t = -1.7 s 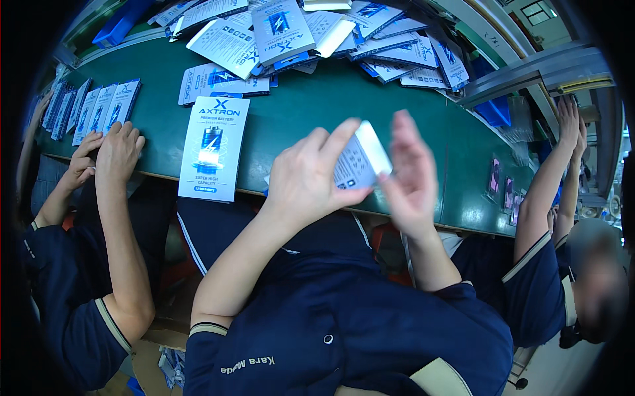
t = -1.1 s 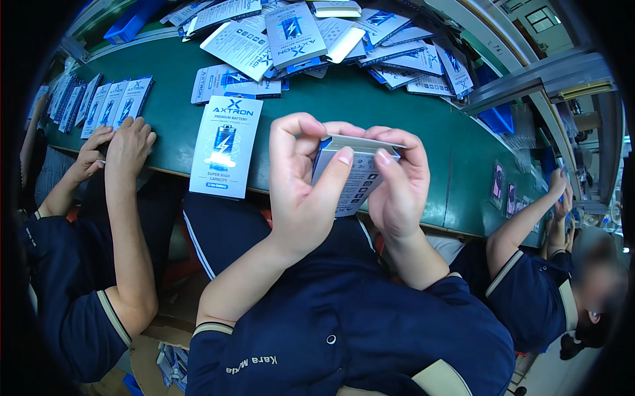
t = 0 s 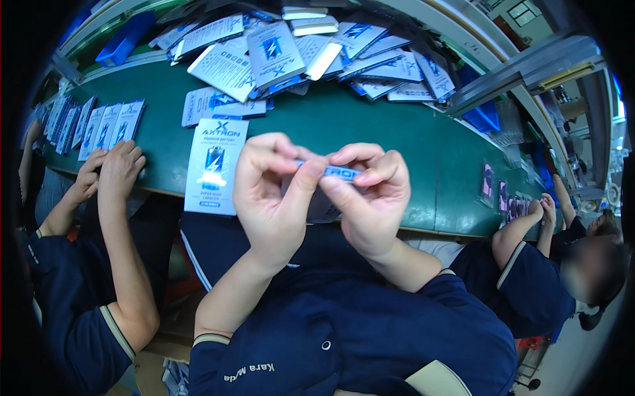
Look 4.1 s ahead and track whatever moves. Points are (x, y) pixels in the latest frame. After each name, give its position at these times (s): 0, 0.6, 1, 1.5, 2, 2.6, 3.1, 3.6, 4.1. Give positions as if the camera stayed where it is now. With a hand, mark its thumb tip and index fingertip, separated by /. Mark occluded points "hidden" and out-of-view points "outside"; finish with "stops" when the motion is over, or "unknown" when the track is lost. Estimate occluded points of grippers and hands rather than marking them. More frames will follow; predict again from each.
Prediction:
white and blue Axtron battery box: (327, 186) (217, 157) (214, 159) (211, 169) stops
white and blue Axtron battery box: hidden hidden hidden (331, 165) (346, 180) (343, 231) (359, 210) (339, 202) (348, 177)
white and blue Axtron battery box: (317, 55) (317, 55) (324, 60) (319, 129) (303, 140) stops
white and blue Axtron battery box: (275, 53) (275, 53) (284, 65) (324, 83) stops
pink battery in clear tray: hidden (494, 187) (494, 187) (488, 183) (432, 178) (407, 176) (418, 177) (391, 207) hidden
left hand: (316, 165)/(290, 167) (207, 172)/(190, 134) (242, 192)/(218, 159) (344, 194)/(347, 145) (361, 204)/(362, 156) (350, 192)/(320, 170) (339, 222)/(355, 194) (338, 225)/(341, 173) (370, 195)/(322, 149)
right hand: (325, 185)/(361, 179) (283, 169)/(269, 144) (322, 91)/(305, 72) (458, 168)/(471, 157) (413, 188)/(426, 183) (392, 197)/(408, 179) (406, 191)/(424, 178) (388, 224)/(381, 197) (379, 163)/(356, 146)

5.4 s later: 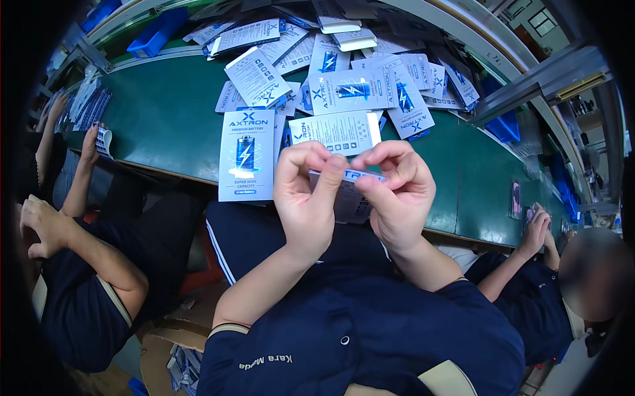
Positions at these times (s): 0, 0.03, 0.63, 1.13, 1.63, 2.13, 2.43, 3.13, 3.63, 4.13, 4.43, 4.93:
white and blue Axtron battery box: (247, 155) (247, 155) (247, 155) (232, 156) (215, 142) (129, 137) hidden hidden hidden hidden hidden hidden
white and blue Axtron battery box: (345, 193) (342, 190) (285, 138) (266, 136) (257, 133) (157, 125) (157, 125) hidden hidden hidden hidden hidden
white and blue Axtron battery box: (334, 134) (334, 134) (334, 134) (334, 134) (334, 134) (334, 134) (331, 156) (350, 162) (358, 194) (353, 191) (365, 192) (337, 189)
white and blue Axtron battery box: (257, 78) (257, 78) (257, 78) (257, 78) (257, 78) (257, 78) (257, 78) (289, 48) stops
pink battery in clear tray: hidden hidden hidden hidden hidden hidden hidden (466, 178) (463, 176) (414, 204) hidden hidden
left hand: (333, 163)/(324, 159) (324, 159)/(317, 150) (234, 177)/(223, 158) (229, 153)/(217, 154) (223, 158)/(216, 154) (131, 154)/(127, 145) (120, 142)/(112, 138) (265, 69)/(261, 69) (357, 226)/(368, 192) (351, 213)/(361, 169) (355, 219)/(368, 163) (332, 158)/(309, 158)
right hand: (354, 178)/(385, 186) (350, 182)/(384, 190) (281, 176)/(314, 185) (268, 177)/(301, 176) (263, 144)/(274, 142) (181, 171)/(178, 151) (285, 198)/(284, 162) (339, 194)/(334, 165) (452, 180)/(461, 171) (412, 226)/(422, 208) (402, 211)/(407, 170) (363, 172)/(356, 157)

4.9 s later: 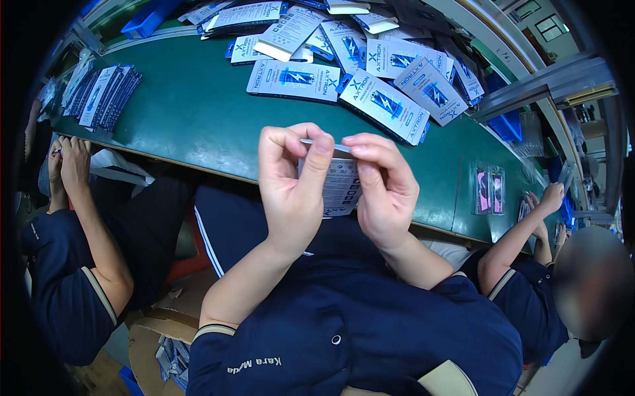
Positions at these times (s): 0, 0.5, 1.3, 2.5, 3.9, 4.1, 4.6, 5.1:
white and blue Axtron battery box: (332, 180) (333, 181) (239, 146) stops
white and blue Axtron battery box: (385, 106) (385, 106) (381, 102) (387, 203) (356, 154) (342, 162) (338, 175) (325, 176)
left hand: (329, 147)/(303, 145) (318, 150)/(297, 142) (229, 141)/(223, 118) (373, 214)/(407, 187) (387, 186)/(332, 106) (372, 169)/(322, 125) (316, 136)/(299, 123) (306, 139)/(285, 136)
right hand: (361, 162)/(354, 146) (368, 149)/(380, 141) (360, 149)/(370, 117) (472, 183)/(486, 177) (408, 133)/(379, 117) (381, 136)/(365, 121) (363, 146)/(376, 135) (334, 156)/(363, 140)

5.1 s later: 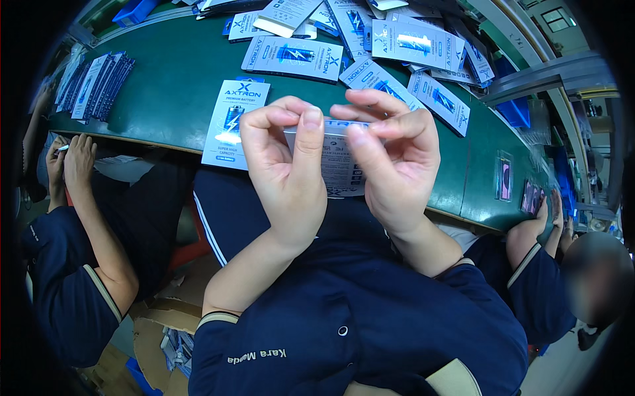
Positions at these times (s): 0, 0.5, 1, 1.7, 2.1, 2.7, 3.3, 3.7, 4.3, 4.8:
white and blue Axtron battery box: (335, 158) (312, 155) (226, 128) (226, 128) (226, 128) (226, 128) (226, 128) hidden hidden hidden
white and blue Axtron battery box: (380, 87) (380, 87) (350, 144) (356, 156) (380, 135) (352, 160) (336, 176) (228, 128) stops
white and blue Axtron battery box: (440, 101) (440, 101) (440, 101) (440, 101) (440, 101) (440, 101) (440, 101) (408, 86) (365, 178) (333, 160)
pink battery in clear tray: (505, 179) (505, 179) (505, 179) (415, 178) hidden hidden hidden hidden hidden hidden
pink battery in clear tray: hidden hidden hidden hidden hidden (463, 153) (463, 153) (463, 153) (455, 143) (412, 162)
left hand: (315, 118)/(291, 114) (287, 134)/(280, 105) (349, 170)/(351, 131) (348, 186)/(358, 131) (376, 178)/(372, 114) (342, 122)/(322, 111) (292, 121)/(300, 107) (219, 105)/(210, 74) (354, 209)/(381, 175) (341, 187)/(348, 131)
right hand: (346, 137)/(378, 120) (321, 220)/(334, 215) (423, 153)/(425, 145) (409, 199)/(423, 181) (419, 158)/(415, 126) (384, 131)/(394, 116) (354, 196)/(370, 204) (394, 109)/(405, 90) (442, 151)/(451, 139) (408, 186)/(419, 161)

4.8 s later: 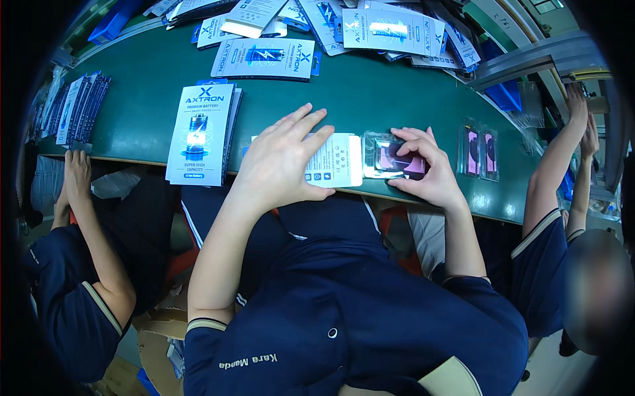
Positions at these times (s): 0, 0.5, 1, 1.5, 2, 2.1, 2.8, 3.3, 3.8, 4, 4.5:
white and blue Axtron battery box: (313, 160) (316, 155) (324, 166) (322, 151) (314, 165) (316, 169) (198, 138) (202, 132) stops
white and blue Axtron battery box: (263, 58) (263, 58) (263, 58) (263, 58) (263, 58) (263, 58) (265, 57) (325, 166) (326, 145) (332, 155) (338, 145)
pink battery in clear tray: (472, 150) (472, 150) (472, 150) (472, 150) (472, 150) (472, 150) (472, 150) (471, 142) (402, 155) (372, 156) hidden
left hand: (324, 187)/(326, 129) (327, 181)/(324, 123) (334, 181)/(336, 120) (348, 139)/(295, 121) (294, 126)/(280, 123) (298, 126)/(279, 127) (204, 141)/(174, 97) (347, 198)/(366, 167) (334, 171)/(332, 117) (338, 176)/(342, 121) (366, 148)/(322, 114)
right hand: (395, 180)/(404, 154) (389, 175)/(398, 146) (380, 180)/(349, 137) (362, 123)/(353, 103) (344, 122)/(354, 116) (340, 126)/(356, 120) (281, 121)/(278, 88) (460, 134)/(473, 128) (395, 174)/(407, 147) (383, 179)/(366, 149) (365, 126)/(345, 102)

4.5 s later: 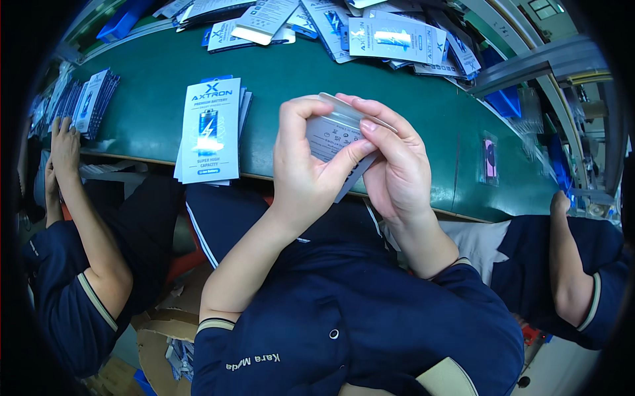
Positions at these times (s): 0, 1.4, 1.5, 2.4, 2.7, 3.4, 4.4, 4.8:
white and blue Axtron battery box: (342, 144) (335, 156) (334, 156) (327, 149) (213, 131) (204, 129) stops
white and blue Axtron battery box: (396, 40) (396, 40) (396, 40) (396, 40) (397, 34) (361, 182) (344, 156) (340, 124)
left hand: (369, 146)/(328, 113) (311, 117)/(293, 107) (313, 120)/(296, 107) (260, 122)/(282, 102) (211, 127)/(173, 83) (338, 195)/(359, 167) (344, 178)/(350, 126) (375, 152)/(307, 86)
right hand: (368, 123)/(349, 100) (369, 130)/(367, 114) (368, 132)/(371, 115) (343, 203)/(343, 204) (379, 85)/(376, 53) (480, 145)/(495, 141) (390, 168)/(385, 111) (402, 90)/(355, 77)

